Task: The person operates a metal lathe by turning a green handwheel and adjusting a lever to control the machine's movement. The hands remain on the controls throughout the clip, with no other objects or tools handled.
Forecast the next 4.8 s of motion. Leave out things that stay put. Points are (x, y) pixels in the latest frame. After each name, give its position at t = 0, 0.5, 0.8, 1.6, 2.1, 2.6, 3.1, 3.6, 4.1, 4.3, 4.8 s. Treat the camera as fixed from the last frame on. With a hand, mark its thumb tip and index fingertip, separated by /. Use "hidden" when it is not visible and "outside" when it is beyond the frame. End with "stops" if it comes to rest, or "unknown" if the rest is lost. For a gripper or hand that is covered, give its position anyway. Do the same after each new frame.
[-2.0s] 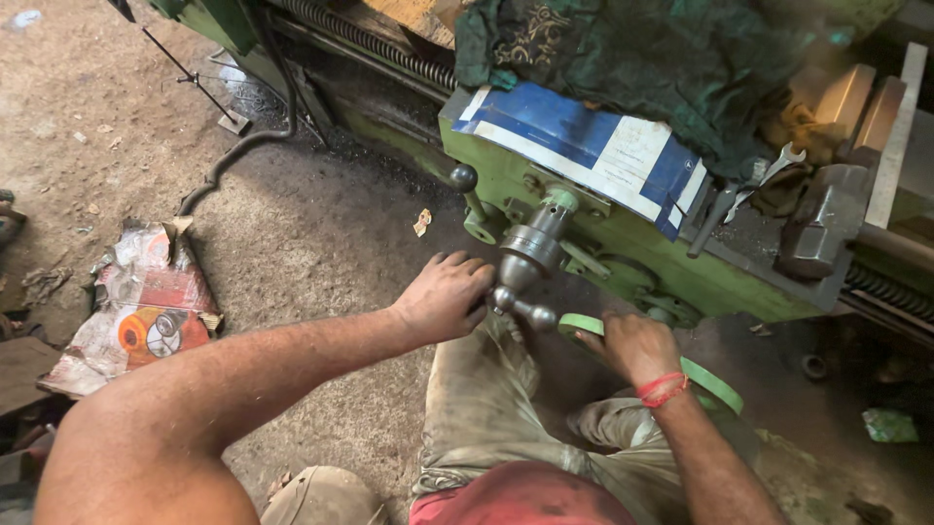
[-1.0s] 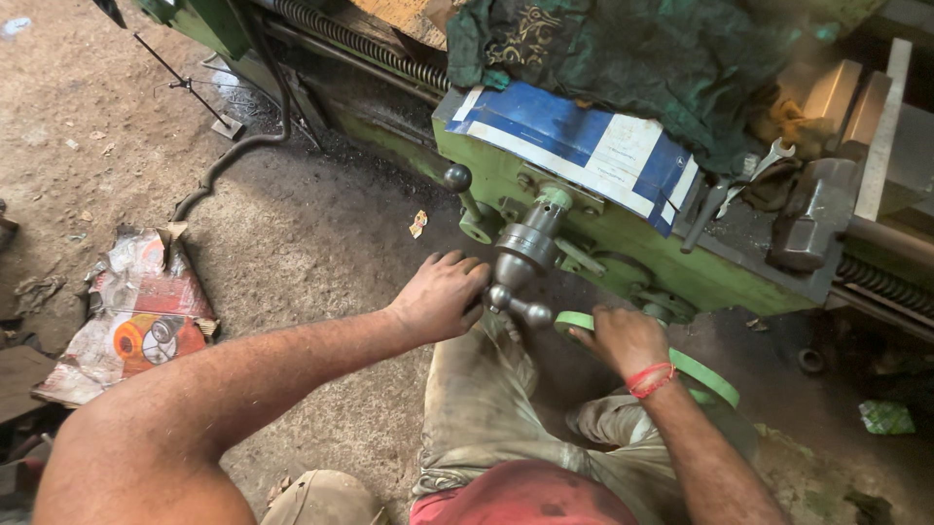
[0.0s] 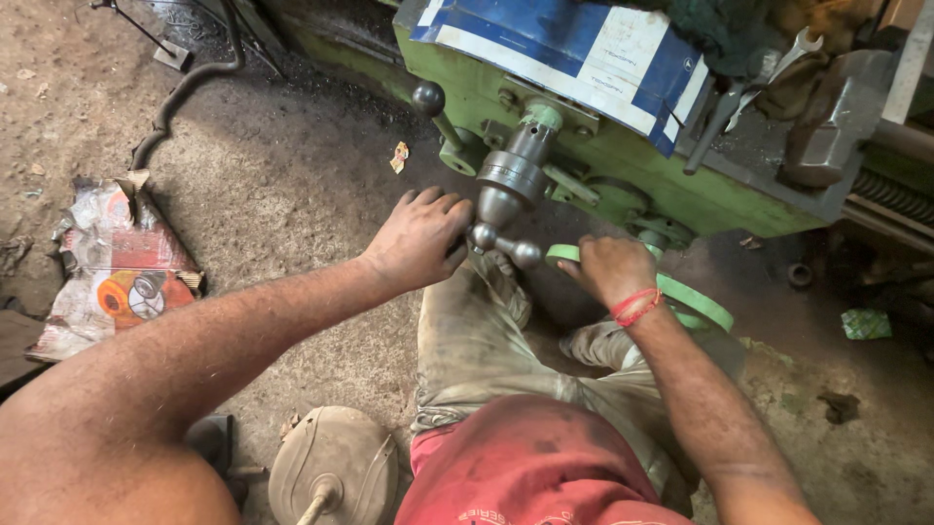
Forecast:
right hand: (559, 266)/(593, 258) (560, 266)/(590, 258) (560, 265)/(589, 257) (561, 266)/(588, 259) (559, 266)/(585, 260) (559, 267)/(584, 260) (558, 268)/(581, 263) (559, 266)/(577, 262) stops

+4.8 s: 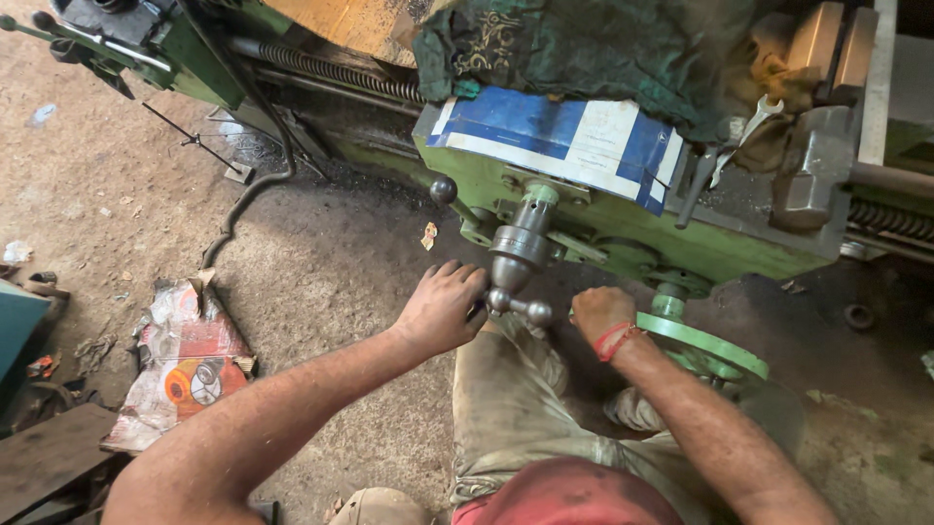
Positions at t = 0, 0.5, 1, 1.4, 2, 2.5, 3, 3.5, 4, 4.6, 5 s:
green handwheel: (671, 344) (672, 343) (676, 344) (677, 344) (676, 344) (673, 343) (672, 345) (669, 345) (623, 332) (620, 329) (626, 334)
right hand: (573, 321)/(586, 316) (574, 316)/(583, 315) (582, 310)/(585, 315) (581, 311)/(583, 315) (579, 311)/(581, 314) (575, 312)/(578, 314) (572, 309)/(576, 313) (554, 309)/(567, 309) (640, 335)/(662, 310) (632, 334)/(662, 319) (644, 341)/(676, 330)

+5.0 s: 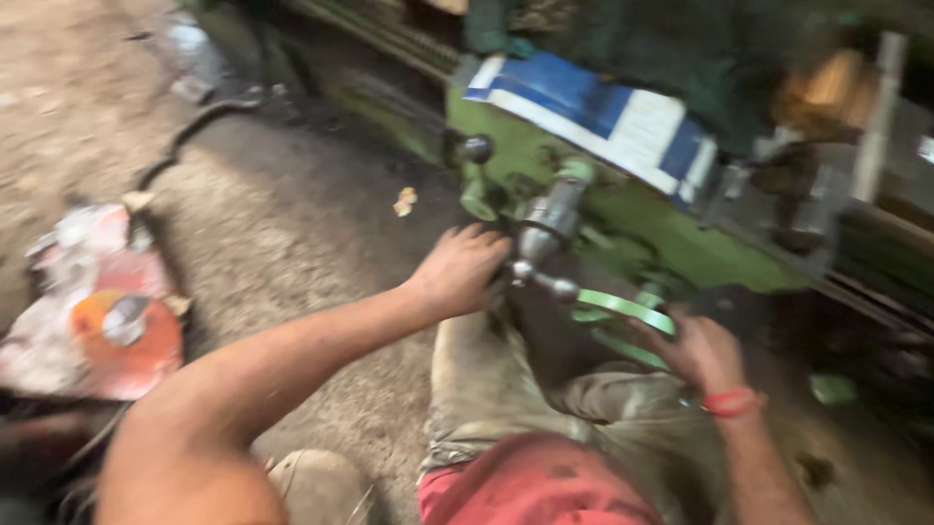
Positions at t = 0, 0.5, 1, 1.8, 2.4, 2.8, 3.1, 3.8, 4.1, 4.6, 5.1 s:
green handwheel: (620, 321) (627, 328) (627, 337) (612, 335) (616, 325) (614, 329) (618, 344) (619, 344) (637, 353) (641, 352) (649, 347)
left hand: (495, 284)/(500, 257) (499, 289)/(508, 256) (497, 305)/(509, 270) (490, 309)/(503, 273) (498, 300)/(508, 264) (493, 305)/(500, 271) (489, 310)/(499, 277) (489, 306)/(499, 274) (485, 305)/(499, 262) (489, 298)/(487, 272) (488, 293)/(486, 266)
right hand: (639, 329)/(667, 324) (644, 328)/(654, 309) (638, 340)/(656, 322) (622, 343)/(660, 358) (631, 329)/(646, 318) (622, 324)/(643, 313) (618, 339)/(644, 317) (610, 333)/(638, 318) (604, 334)/(632, 319) (597, 333)/(629, 323) (596, 325)/(632, 329)

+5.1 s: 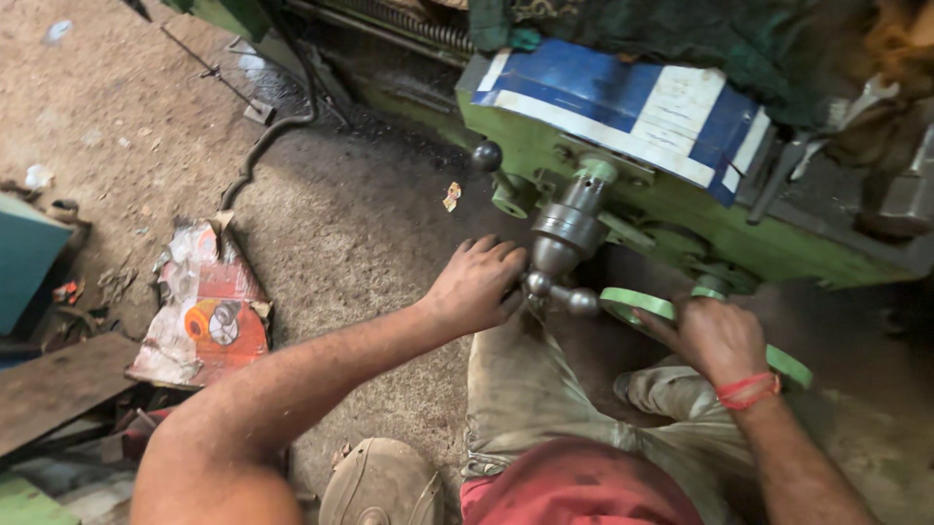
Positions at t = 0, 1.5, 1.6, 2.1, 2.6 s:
green handwheel: (703, 340) (668, 341) (668, 333) (685, 334) (697, 332)
right hand: (640, 318)/(683, 320) (628, 321)/(666, 313) (625, 316)/(663, 309) (629, 316)/(667, 322) (617, 305)/(653, 302)

